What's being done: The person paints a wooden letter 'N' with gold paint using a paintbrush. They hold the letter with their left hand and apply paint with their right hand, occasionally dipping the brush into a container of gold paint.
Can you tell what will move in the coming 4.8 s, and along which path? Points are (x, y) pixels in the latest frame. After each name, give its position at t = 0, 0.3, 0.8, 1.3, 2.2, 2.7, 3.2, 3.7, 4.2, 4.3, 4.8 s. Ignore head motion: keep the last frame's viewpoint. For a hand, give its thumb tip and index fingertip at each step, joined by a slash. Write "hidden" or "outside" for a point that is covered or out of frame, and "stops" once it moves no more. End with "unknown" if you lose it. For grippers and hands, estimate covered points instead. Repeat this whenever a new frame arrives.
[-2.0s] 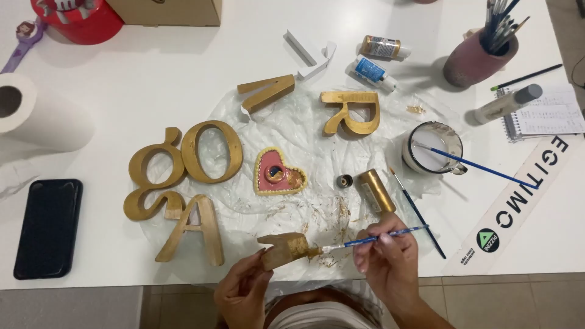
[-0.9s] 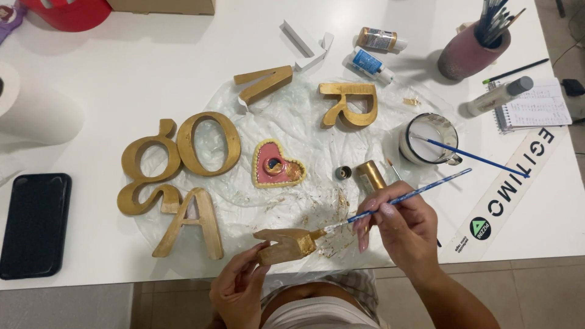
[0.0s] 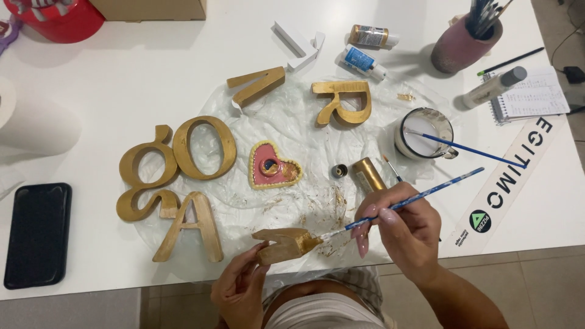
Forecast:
V-shaped wooden letter: (285, 245) (285, 246) (284, 246) (284, 247) (278, 249) (272, 250) (273, 248) (272, 250) (268, 253) (269, 254) (279, 266)
paint-stained blue paintbrush: (398, 205) (386, 199) (385, 194) (422, 238) (398, 225) (386, 201) (371, 181) (370, 183) (384, 197) (385, 194) (383, 199)
left hand: (267, 263)/(258, 248) (265, 264)/(258, 249) (266, 264)/(257, 251) (266, 264)/(257, 250) (263, 265)/(254, 251) (259, 266)/(249, 251) (259, 267)/(251, 250) (259, 265)/(250, 251) (256, 267)/(248, 252) (257, 269)/(248, 253) (252, 270)/(242, 260)
right hand: (383, 211)/(371, 215) (374, 206)/(361, 208) (374, 200)/(362, 206) (389, 236)/(378, 230) (381, 229)/(370, 234) (376, 205)/(368, 210) (353, 191)/(345, 199) (353, 190)/(346, 202) (359, 208)/(347, 214) (367, 200)/(363, 209) (366, 208)/(358, 220)

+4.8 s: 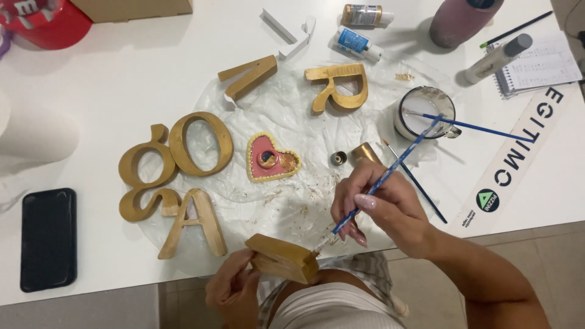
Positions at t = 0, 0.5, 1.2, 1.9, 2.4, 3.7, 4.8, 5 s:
V-shaped wooden letter: (282, 259) (288, 262) (292, 250) (300, 242) (298, 244) (297, 237) stops
paint-stained blue paintbrush: (377, 186) (383, 176) (405, 182) (377, 207) (372, 246) (351, 228) (365, 195) (378, 187)
left hand: (256, 263)/(245, 254) (254, 268)/(250, 264) (267, 275)/(262, 264) (280, 267)/(273, 260) (277, 265)/(272, 265) (279, 263)/(276, 262) (279, 262)/(278, 263) (279, 262)/(279, 269)
right hand: (359, 197)/(352, 209) (367, 186)/(360, 198) (381, 188)/(377, 189) (363, 212)/(353, 214) (352, 245)/(348, 242) (334, 237)/(324, 235) (345, 204)/(338, 206) (358, 194)/(353, 195)

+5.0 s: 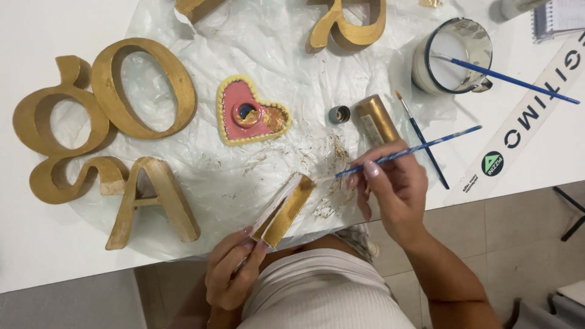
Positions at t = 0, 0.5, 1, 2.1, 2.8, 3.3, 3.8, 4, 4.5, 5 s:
V-shaped wooden letter: (283, 211) (282, 209) (282, 210) (258, 221) (248, 203) (260, 200) (266, 188) (270, 192) stops
paint-stained blue paintbrush: (395, 156) (373, 180) (400, 159) (423, 173) (417, 244) (416, 242) (558, 167) (543, 201) (490, 216) (474, 198)
left hand: (263, 240)/(262, 247) (263, 238)/(263, 243) (261, 237)/(263, 242) (243, 239)/(226, 243) (243, 242)/(231, 234) (247, 243)/(236, 231) (267, 227)/(242, 218) (248, 240)/(248, 238) (389, 153)/(415, 130) (382, 141)/(411, 131)
right hand: (368, 165)/(360, 165) (349, 192)/(336, 190) (374, 166)/(365, 165) (413, 176)/(402, 179) (394, 235)/(398, 242) (379, 229)/(381, 231) (537, 148)/(548, 145) (532, 185)/(543, 186) (496, 213)/(490, 213) (474, 198)/(471, 195)

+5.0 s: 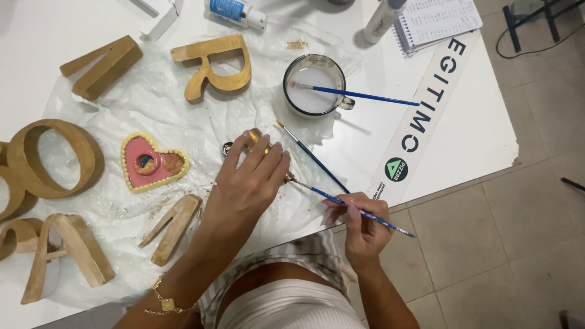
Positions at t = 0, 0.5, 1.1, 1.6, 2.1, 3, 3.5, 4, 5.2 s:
paint-stained blue paintbrush: (351, 207) (355, 203) (386, 210) (247, 240) (249, 240) (229, 183) (223, 170) (207, 173) (196, 183)
open gold paint bottle: (266, 153) (264, 154) (252, 151) (266, 153) stops
left hand: (263, 168)/(283, 156) (261, 164)/(278, 157) (248, 186)/(279, 147) (164, 315)/(155, 298) (158, 311)/(151, 296) (170, 304)/(148, 300) (173, 302)/(156, 295) (174, 297)/(159, 293) (156, 294)/(150, 295)
right hand: (351, 207)/(348, 204) (359, 203)/(355, 199) (404, 211)/(390, 208) (244, 241)/(246, 236) (248, 237)/(254, 239) (218, 187)/(227, 183) (214, 174)/(222, 172) (198, 177)/(205, 178) (190, 184)/(196, 184)

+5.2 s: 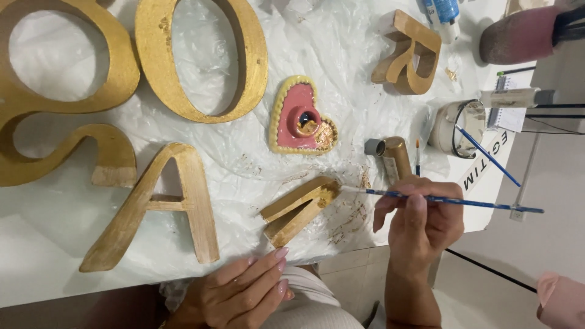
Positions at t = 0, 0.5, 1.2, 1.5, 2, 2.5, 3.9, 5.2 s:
paint-stained blue paintbrush: (434, 199) (398, 214) (404, 220) (397, 219) (375, 226) (349, 279) (355, 268) (337, 268)
right hand: (418, 194)/(412, 193) (373, 212)/(368, 208) (378, 214)/(371, 211) (373, 213)/(366, 209) (353, 223)/(344, 216) (350, 271)/(343, 276) (351, 262)/(343, 255) (328, 278)/(328, 265)

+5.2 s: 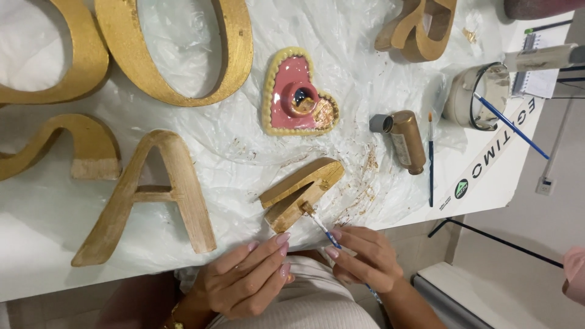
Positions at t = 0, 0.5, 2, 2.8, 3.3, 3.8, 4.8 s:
paint-stained blue paintbrush: (344, 253) (454, 229) (422, 213) (402, 219) (393, 224) (424, 223) (397, 241)
right hand: (334, 263)/(334, 250) (437, 219)/(424, 214) (382, 206)/(374, 202) (365, 215)/(356, 211) (357, 223)/(350, 217) (385, 214)/(381, 215) (361, 234)/(357, 232)

